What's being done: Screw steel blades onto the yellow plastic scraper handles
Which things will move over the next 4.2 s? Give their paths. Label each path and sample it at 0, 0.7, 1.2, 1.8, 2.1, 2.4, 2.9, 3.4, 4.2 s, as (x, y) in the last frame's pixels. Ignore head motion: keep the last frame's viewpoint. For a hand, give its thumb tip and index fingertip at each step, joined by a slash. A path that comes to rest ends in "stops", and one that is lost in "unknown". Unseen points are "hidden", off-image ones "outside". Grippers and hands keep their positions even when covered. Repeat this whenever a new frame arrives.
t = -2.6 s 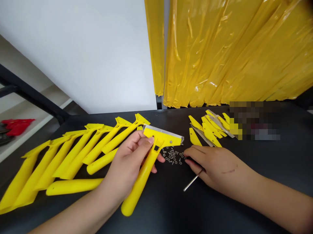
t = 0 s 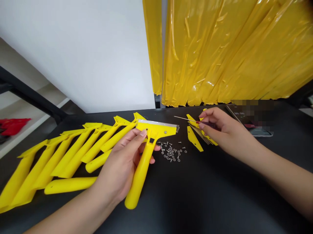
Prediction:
yellow scraper with steel blade: (146, 158) (146, 160) (147, 160) (158, 186) (160, 187) (161, 188) (161, 188) (160, 188) (154, 185)
small red-handled screwdriver: (198, 122) (198, 128) (199, 128) (212, 133) (208, 137) (205, 138) (205, 137) (205, 139) (205, 157)
small silver screw: hidden (183, 141) (181, 143) (176, 150) (174, 155) (174, 155) (174, 155) (173, 155) (168, 150)
left hand: (150, 132)/(149, 133) (153, 134)/(153, 133) (156, 134)/(153, 140) (171, 154)/(172, 159) (175, 156)/(176, 161) (175, 156)/(176, 160) (176, 157)/(177, 160) (174, 156)/(176, 160) (171, 151)/(164, 156)
right hand: (198, 125)/(200, 120) (198, 121)/(199, 127) (198, 124)/(198, 125) (218, 129)/(216, 127) (212, 134)/(210, 132) (209, 133)/(207, 132) (208, 135)/(206, 133) (208, 137)/(207, 135) (207, 168)/(201, 164)

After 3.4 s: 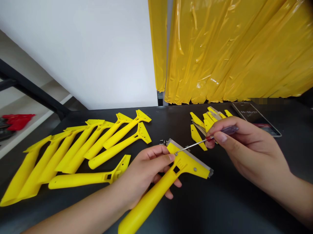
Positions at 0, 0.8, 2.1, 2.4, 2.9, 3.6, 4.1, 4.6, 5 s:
yellow scraper with steel blade: (162, 187) (157, 185) (149, 179) (148, 179) (149, 180) (149, 178) (150, 178) (151, 166) (151, 166)
small red-handled screwdriver: (210, 138) (211, 158) (198, 154) (197, 152) (198, 149) (197, 153) (198, 154) (198, 158) (199, 163)
small silver screw: (176, 154) (171, 149) (162, 141) (161, 140) (162, 141) (162, 139) (163, 141) (163, 144) (164, 144)
left hand: (177, 156)/(179, 160) (174, 150)/(167, 155) (162, 145)/(157, 151) (161, 144)/(157, 150) (161, 145)/(157, 151) (162, 145)/(158, 151) (163, 146)/(159, 152) (161, 151)/(161, 154) (161, 150)/(160, 153)
right hand: (214, 136)/(213, 134) (212, 170)/(207, 165) (200, 161)/(202, 160) (199, 160)/(199, 157) (202, 156)/(198, 148) (199, 157)/(198, 156) (199, 158)/(200, 161) (198, 152)/(210, 177) (197, 168)/(207, 182)

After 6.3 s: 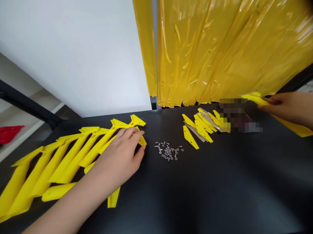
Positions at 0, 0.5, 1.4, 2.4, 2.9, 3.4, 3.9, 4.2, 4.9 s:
yellow scraper with steel blade: (281, 117) (257, 110) stops
small red-handled screwdriver: (270, 101) (249, 105) (215, 112) (214, 117) (213, 118) (214, 118) (211, 118) (213, 118) (209, 113)
yellow plastic scraper handle: (120, 151) (118, 151) (146, 178) (150, 181) (150, 184) (149, 183) (145, 188) (148, 185) (157, 173)
left hand: (145, 146)/(146, 134) (133, 142)/(135, 134) (165, 150)/(166, 148) (172, 155)/(171, 162) (174, 158)/(172, 165) (172, 157)/(170, 161) (171, 161)/(169, 167) (172, 160)/(170, 166) (170, 155)/(172, 159)

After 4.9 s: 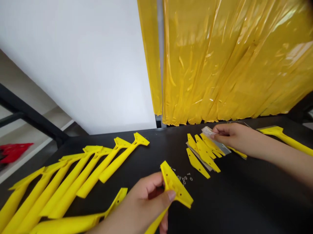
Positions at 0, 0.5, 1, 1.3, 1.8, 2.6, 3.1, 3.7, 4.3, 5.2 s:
small red-handled screwdriver: (218, 134) (205, 145) (191, 169) (184, 176) (187, 169) (202, 161) (203, 162) (193, 175) (185, 185) (196, 206)
yellow plastic scraper handle: (163, 211) (167, 210) (170, 209) (172, 208) (167, 219) (157, 216) (154, 218) (154, 226) (156, 233) (165, 213)
steel scraper blade: (216, 141) (202, 152) (191, 183) (185, 188) (182, 193) (174, 185) (175, 185) (176, 189) (181, 191) (181, 184)
yellow plastic clamp plate: (197, 164) (197, 164) (197, 164) (197, 164) (197, 164) (195, 163) (194, 161) (187, 184) (178, 192) (172, 192)
right hand: (208, 136)/(217, 143) (196, 145)/(202, 155) (184, 174)/(197, 183) (179, 181)/(188, 189) (177, 180)/(188, 191) (193, 164)/(201, 168) (197, 165)/(202, 160) (184, 178)/(197, 194) (176, 191)/(190, 198) (176, 208)/(189, 222)

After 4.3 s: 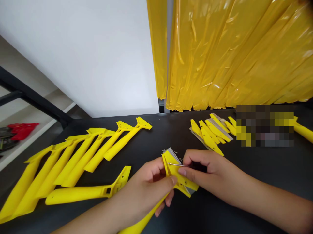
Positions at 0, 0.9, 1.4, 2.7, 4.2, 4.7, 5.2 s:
small red-handled screwdriver: (187, 166) (197, 185) (200, 168) (218, 130) (193, 165) (213, 131) (212, 130)
yellow plastic scraper handle: (156, 205) (166, 189) (154, 206) (154, 199) (162, 206) (158, 209) (157, 213)
steel scraper blade: (182, 171) (183, 165) (171, 162) (175, 166) (181, 169) (181, 174) (182, 178)
yellow plastic clamp plate: (180, 172) (175, 172) (165, 165) (202, 132) (202, 132) hidden hidden
left hand: (180, 176)/(181, 175) (168, 183)/(187, 156) (172, 170)/(179, 156) (174, 162)/(174, 171) (182, 166)/(185, 181) (181, 168)/(182, 185) (182, 171)/(183, 188)
right hand: (177, 171)/(190, 178) (178, 186)/(190, 198) (183, 181)/(183, 174) (211, 129)/(217, 135) (180, 170)/(193, 177) (200, 133)/(205, 134) (202, 135)/(212, 135)

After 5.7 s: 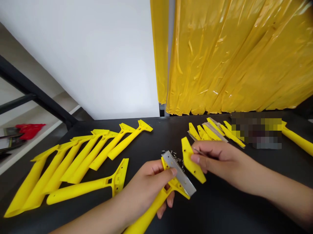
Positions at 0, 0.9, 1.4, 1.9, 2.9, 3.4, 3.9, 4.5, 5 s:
small red-handled screwdriver: (200, 153) (189, 168) (192, 163) (190, 166) (213, 145) (203, 154) (201, 154) (205, 145) (196, 168)
yellow plastic scraper handle: (157, 203) (162, 203) (162, 203) (161, 205) (173, 194) (166, 191) (166, 193) (161, 193) (159, 190)
steel scraper blade: (179, 174) (186, 168) (187, 170) (185, 169) (185, 137) (174, 150) (174, 151) (170, 149) (167, 148)
yellow plastic clamp plate: (192, 161) (184, 174) (183, 174) (183, 174) (189, 147) (176, 157) (174, 159) (170, 157) (167, 154)
left hand: (180, 168)/(183, 182) (185, 175)/(183, 180) (181, 177)/(183, 181) (183, 172)/(183, 180) (181, 158)/(162, 120) (177, 153)/(180, 171) (179, 156)/(180, 177) (174, 154)/(172, 168) (172, 153)/(169, 165)
right hand: (190, 155)/(199, 168) (175, 169)/(186, 174) (180, 162)/(186, 173) (177, 168)/(187, 174) (194, 152)/(200, 153) (185, 162)/(194, 167) (186, 159)/(193, 169) (192, 148)/(185, 154) (191, 162)/(191, 165)

